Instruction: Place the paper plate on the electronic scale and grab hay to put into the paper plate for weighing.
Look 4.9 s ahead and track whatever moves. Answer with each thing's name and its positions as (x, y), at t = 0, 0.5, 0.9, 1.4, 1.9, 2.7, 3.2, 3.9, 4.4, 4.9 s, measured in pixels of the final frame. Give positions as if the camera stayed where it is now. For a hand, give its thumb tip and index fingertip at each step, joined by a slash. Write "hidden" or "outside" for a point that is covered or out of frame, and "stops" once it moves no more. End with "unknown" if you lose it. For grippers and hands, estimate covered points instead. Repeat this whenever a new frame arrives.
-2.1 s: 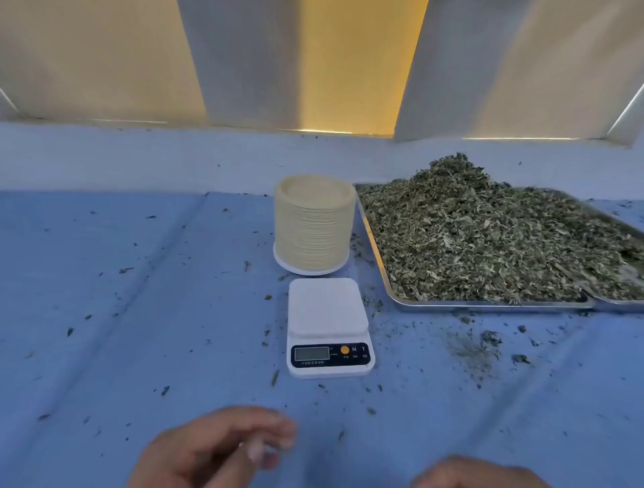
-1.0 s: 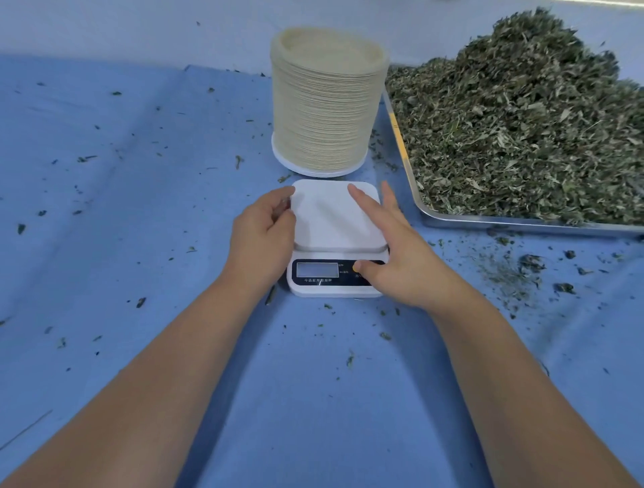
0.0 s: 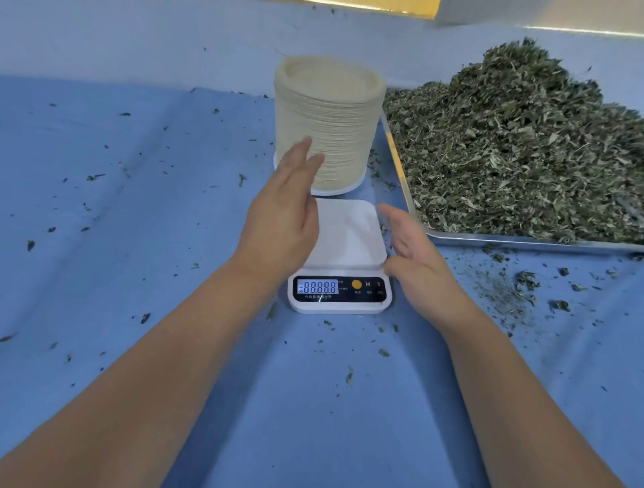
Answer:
beige paper plate: (330, 78) (330, 78) (340, 80) (339, 81) (347, 74) (344, 211) (335, 225) stops
left hand: (298, 193)/(312, 155) (301, 103)/(314, 105) (295, 95)/(310, 101) (297, 93)/(311, 99) (311, 88)/(350, 61) (282, 210)/(293, 186) (260, 221)/(269, 197) (272, 210)/(266, 193) (276, 216)/(272, 200) (276, 217)/(274, 201)
right hand: (381, 267)/(374, 207) (384, 246)/(378, 211) (388, 231)/(389, 204) (381, 236)/(385, 209) (379, 237)/(380, 211) (400, 222)/(392, 202) (401, 220)/(397, 203) (382, 278)/(378, 200) (376, 280)/(398, 196) unknown

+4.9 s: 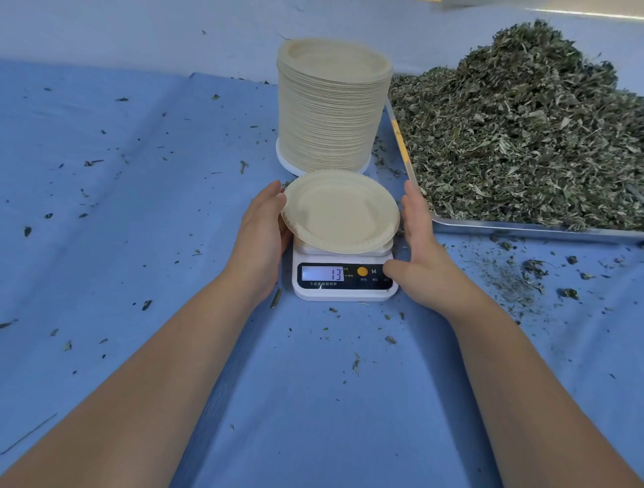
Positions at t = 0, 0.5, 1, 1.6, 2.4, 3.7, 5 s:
beige paper plate: (340, 210) (340, 210) (340, 210) (340, 210) (340, 210) (340, 210) (323, 211)
handful of dried green hay: hidden hidden hidden hidden (436, 194) (332, 211) (315, 210)
left hand: (279, 202)/(277, 186) (286, 200)/(276, 197) (271, 181)/(274, 169) (265, 184)/(273, 173) (267, 185)/(278, 174) (277, 183)/(287, 175) (264, 188)/(272, 171)

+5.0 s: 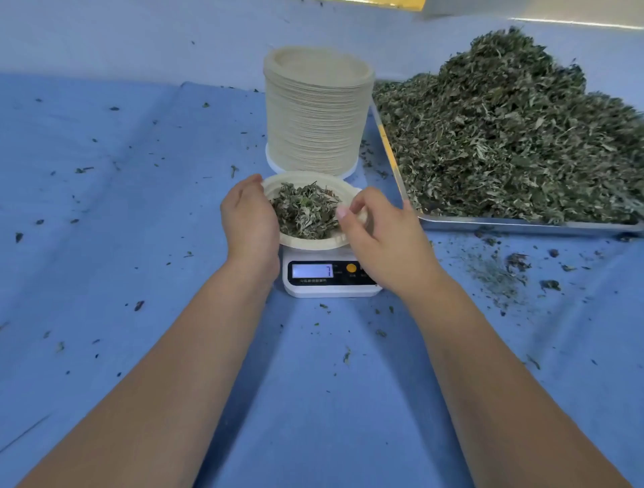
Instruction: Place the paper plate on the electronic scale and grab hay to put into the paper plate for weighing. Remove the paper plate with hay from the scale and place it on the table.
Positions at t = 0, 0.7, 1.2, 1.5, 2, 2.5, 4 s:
beige paper plate: (313, 210) outside outside outside outside outside outside
handful of dried green hay: (305, 209) outside outside outside outside outside outside
left hand: (255, 189)/(263, 173) outside outside outside outside outside outside
right hand: (345, 208)/(356, 217) (12, 292)/(56, 251) outside outside outside outside outside

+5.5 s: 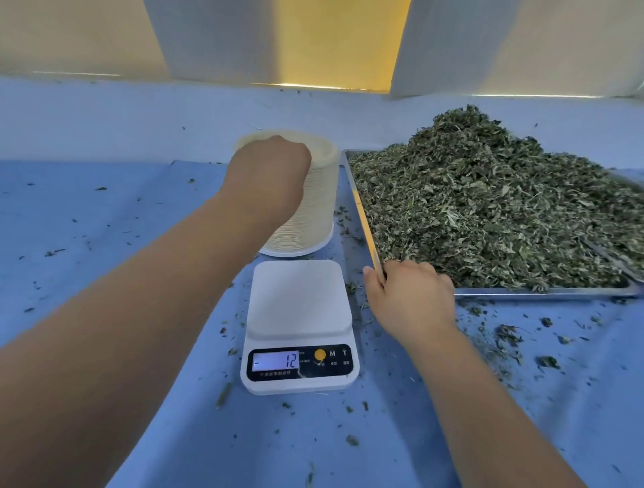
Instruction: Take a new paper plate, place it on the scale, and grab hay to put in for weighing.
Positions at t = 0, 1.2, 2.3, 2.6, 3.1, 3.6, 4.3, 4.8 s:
beige paper plate: (297, 146) (297, 146) (292, 293) (289, 302) stops
left hand: (273, 169)/(288, 165) (273, 160)/(287, 138) (241, 286)/(257, 272) (218, 301)/(233, 258) (204, 280)/(221, 264) (212, 273)/(232, 264) (211, 274)/(231, 265) (269, 300)/(293, 284)
right hand: (371, 267)/(389, 289) (365, 273)/(388, 291) (374, 266)/(378, 265) (372, 264)/(376, 264) (372, 265)/(381, 264) (364, 237)/(389, 246) (354, 251)/(384, 258) (382, 250)/(397, 280)

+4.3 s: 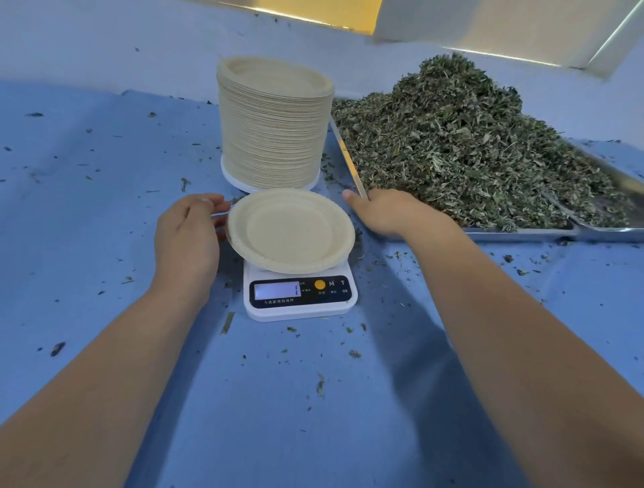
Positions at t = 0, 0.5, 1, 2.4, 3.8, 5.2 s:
left hand: (201, 207)/(223, 199) (279, 224)/(301, 211) (342, 299)/(342, 297) (229, 196)/(231, 189) stops
right hand: (346, 192)/(370, 203) (374, 191)/(388, 219) (375, 190)/(389, 216) (367, 198)/(370, 200) (384, 195)/(392, 210) (385, 178)/(392, 204)

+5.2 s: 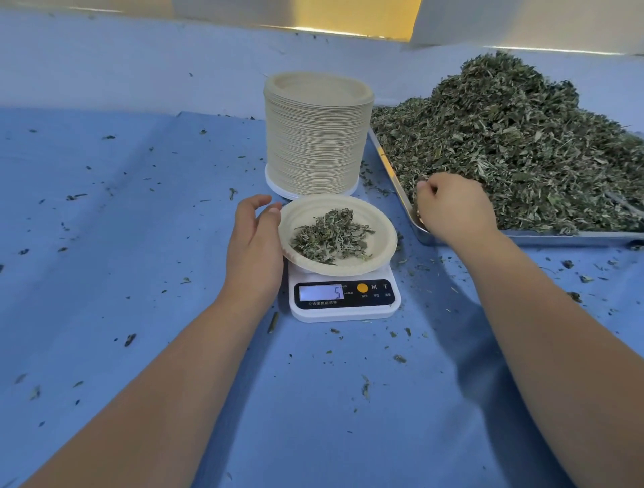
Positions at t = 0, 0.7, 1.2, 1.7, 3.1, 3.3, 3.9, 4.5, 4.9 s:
small handful of dried green hay: (419, 197) (342, 235) (350, 244) stops
pinch of dried green hay: hidden hidden hidden hidden hidden hidden (332, 215) (345, 202) (361, 214)
right hand: (426, 181)/(434, 207) (306, 177)/(332, 209) (330, 148)/(338, 185) (404, 158)/(404, 195) (322, 211)/(321, 214) (331, 192)/(329, 196) (334, 193)/(331, 197) (347, 179)/(343, 182) (370, 191)/(364, 189)

